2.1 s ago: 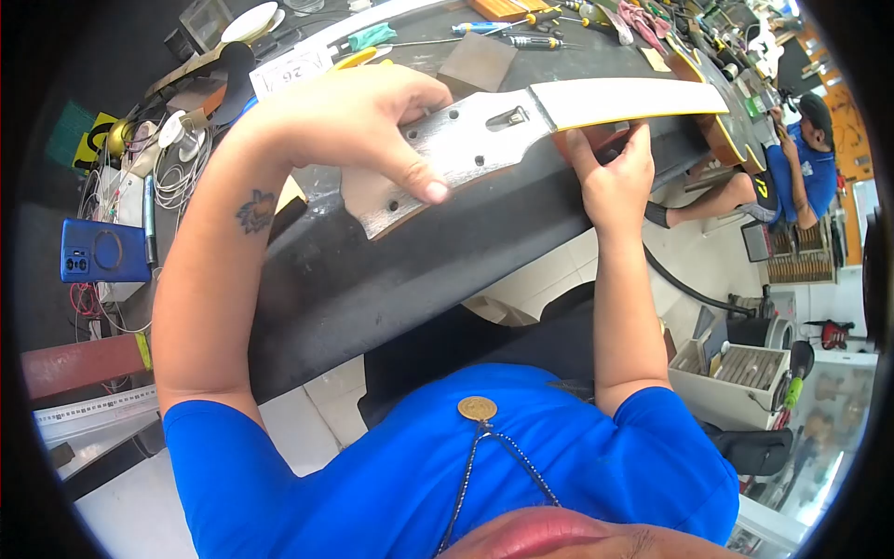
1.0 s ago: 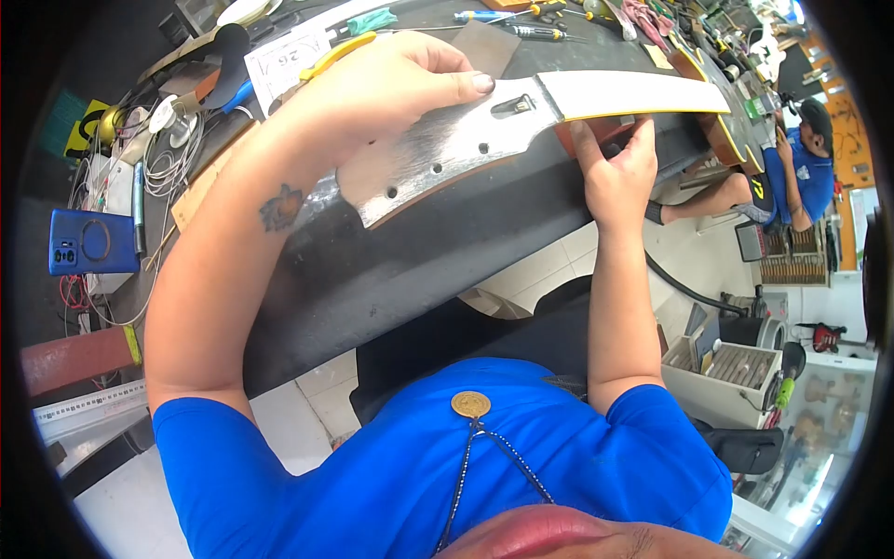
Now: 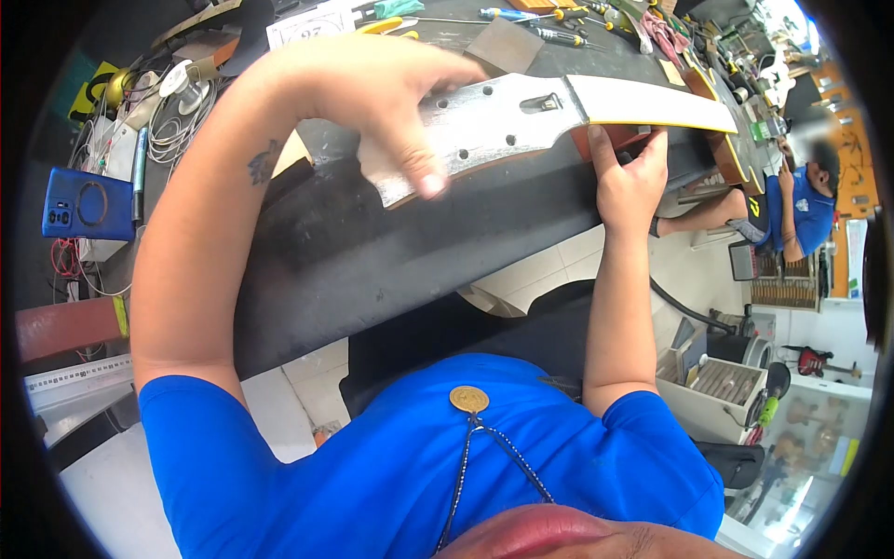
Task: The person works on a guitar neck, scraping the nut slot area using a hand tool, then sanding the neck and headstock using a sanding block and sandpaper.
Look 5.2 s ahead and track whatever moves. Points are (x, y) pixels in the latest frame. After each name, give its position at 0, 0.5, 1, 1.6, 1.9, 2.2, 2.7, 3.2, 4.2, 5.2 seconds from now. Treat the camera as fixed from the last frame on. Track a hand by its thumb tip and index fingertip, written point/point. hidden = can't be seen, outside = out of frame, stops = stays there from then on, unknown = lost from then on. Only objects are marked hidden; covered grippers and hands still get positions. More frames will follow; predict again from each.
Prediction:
grey and yellow sanding block: (504, 48) (504, 48) (504, 48) (504, 48) (504, 48) (504, 48) (504, 48) (511, 43) (523, 174) (490, 181)
left hand: (428, 201)/(477, 89) (460, 191)/(437, 111) (424, 161)/(407, 105) (351, 192)/(347, 109) (383, 193)/(405, 105) (279, 99)/(280, 38) (410, 71)/(408, 52) (473, 81)/(494, 55) (437, 72)/(452, 82) (417, 37)/(464, 102)
right hand: (595, 126)/(631, 114) (592, 125)/(630, 116) (594, 126)/(628, 128) (594, 130)/(627, 125) (591, 129)/(624, 132) (593, 127)/(625, 130) (598, 132)/(625, 129) (641, 145)/(666, 140) (508, 217)/(552, 181) (496, 214)/(518, 187)

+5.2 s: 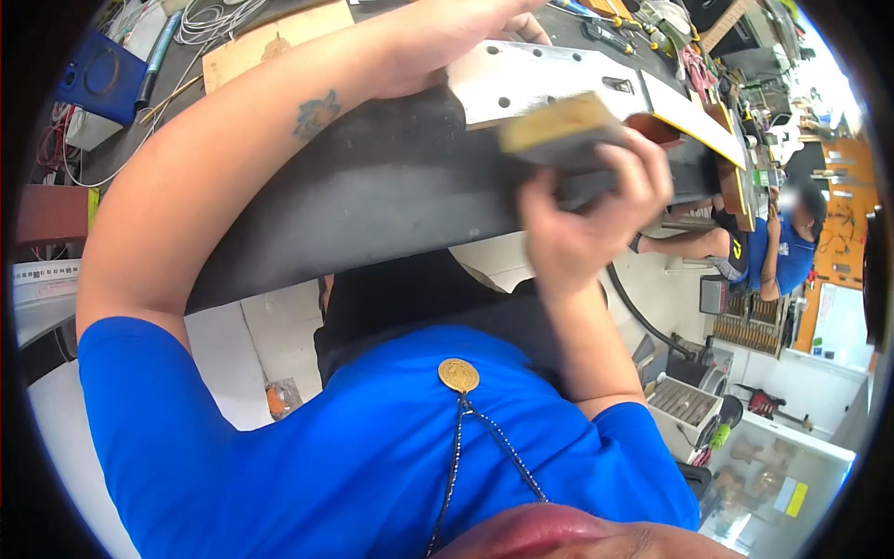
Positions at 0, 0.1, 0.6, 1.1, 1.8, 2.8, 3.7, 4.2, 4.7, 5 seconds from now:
grey and yellow sanding block: (563, 133) (488, 139) (572, 130) (494, 214) (509, 206) (507, 205) (685, 179) stops
left hand: outside/(545, 60) outside/(552, 61) outside/(551, 61) (542, 105)/(550, 43) (441, 109)/(528, 40) (580, 121)/(587, 30) (611, 145)/(639, 85) (635, 124)/(648, 76) (649, 111)/(635, 76) (634, 86)/(621, 71)
right hand: (554, 167)/(600, 141) (504, 181)/(533, 149) (556, 167)/(603, 142) (482, 246)/(546, 217) (496, 246)/(562, 206) (493, 245)/(562, 205) (682, 209)/(708, 174) (686, 214)/(702, 164) (683, 211)/(699, 160) (680, 209)/(700, 161)

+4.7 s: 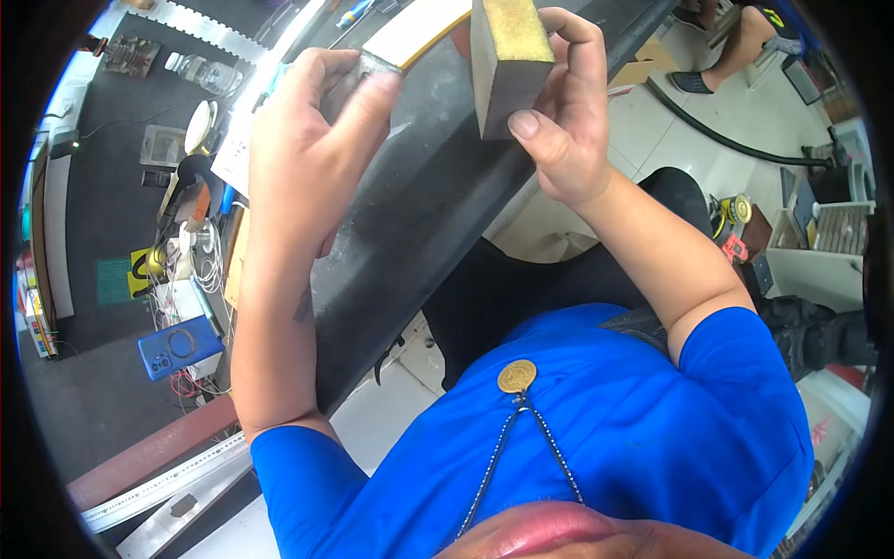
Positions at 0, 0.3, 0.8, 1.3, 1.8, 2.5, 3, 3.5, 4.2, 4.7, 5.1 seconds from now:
grey and yellow sanding block: (508, 61) (504, 64) (497, 64) (492, 60) (484, 67) (480, 68) (479, 68) (470, 75) (459, 86) stops
left hand: (384, 79)/(359, 62) (362, 74)/(361, 64) (360, 71)/(357, 66) (321, 62)/(335, 30) (293, 85)/(335, 57) (263, 111)/(305, 121) (261, 171)/(271, 181) (219, 218)/(256, 225) (279, 232)/(278, 209) (277, 244)/(280, 213) (276, 252)/(276, 216)
right hand: (516, 116)/(522, 9) (510, 119)/(522, 10) (506, 118)/(515, 16) (500, 124)/(518, 11) (495, 128)/(508, 21) (494, 129)/(510, 19) (492, 131)/(509, 17) (484, 134)/(496, 16) (475, 142)/(474, 19) (465, 151)/(468, 20) (473, 141)/(474, 17)

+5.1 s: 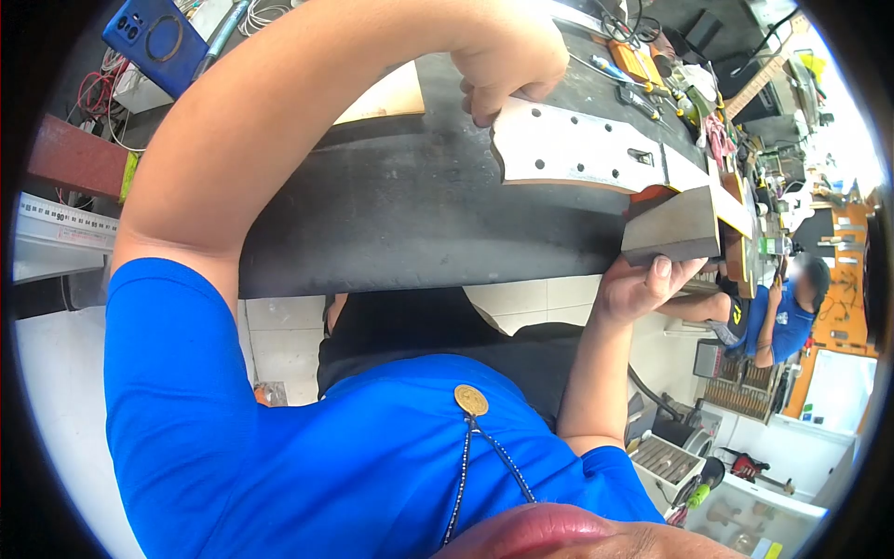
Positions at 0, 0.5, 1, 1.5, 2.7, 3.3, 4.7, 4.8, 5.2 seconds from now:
grey and yellow sanding block: (672, 226) (670, 225) (667, 226) (662, 227) (661, 227) (640, 215) (712, 79) (598, 36) (567, 44)
left hand: (469, 117)/(494, 96) (462, 137)/(483, 101) (498, 149)/(508, 112) (517, 79)/(520, 73) (581, 108)/(571, 111) (584, 120)/(579, 129) (582, 127)/(578, 130) (580, 127)/(575, 133) (573, 125)/(572, 131)
right hand: (663, 259)/(704, 214) (661, 257)/(705, 211) (661, 258)/(704, 218) (660, 261)/(699, 222) (666, 261)/(700, 223) (668, 264)/(699, 227) (760, 153)/(779, 128) (723, 137)/(732, 121) (646, 196)/(675, 153)

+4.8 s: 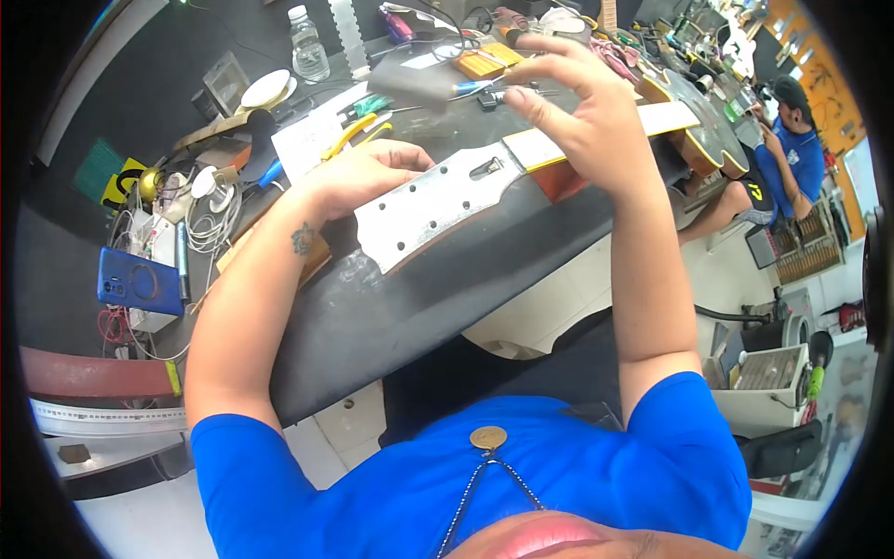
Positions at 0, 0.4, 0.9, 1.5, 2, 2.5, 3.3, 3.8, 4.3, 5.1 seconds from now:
grey and yellow sanding block: (411, 84) (400, 107) stops
right hand: (520, 92)/(525, 66) (513, 195)/(504, 141) (510, 198)/(515, 138) (496, 198)/(493, 144) (508, 190)/(510, 133) (515, 193)/(533, 163) (519, 189)/(526, 168) (516, 194)/(528, 166) (515, 194)/(527, 165) (517, 194)/(521, 152)

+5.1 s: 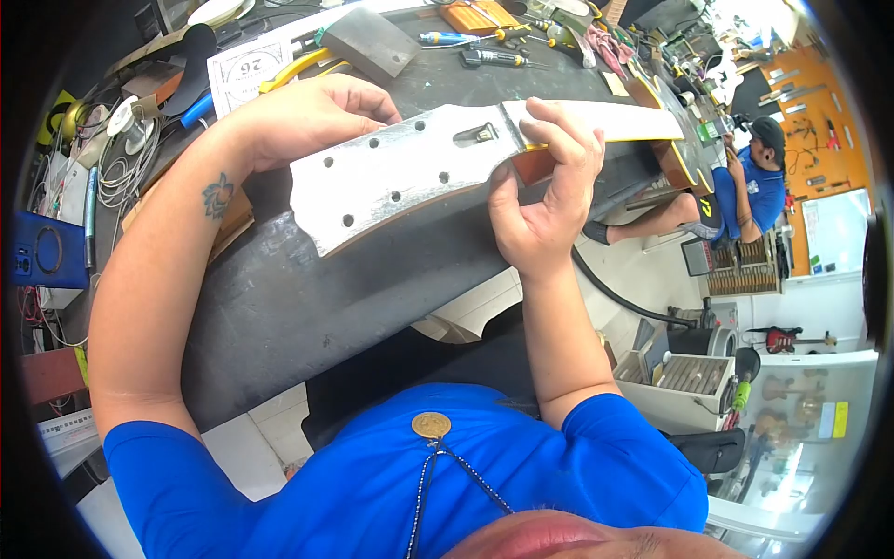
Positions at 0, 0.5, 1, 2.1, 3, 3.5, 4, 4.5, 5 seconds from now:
file with yellow and black handle: (563, 38) (563, 38) (563, 38) (563, 38) (563, 38) (556, 13) outside (636, 188) (588, 237)
right hand: (501, 173)/(525, 124) (500, 172)/(524, 126) (502, 173)/(525, 127) (509, 175)/(532, 130) (587, 19)/(591, 5) (576, 9)/(578, 5) unknown

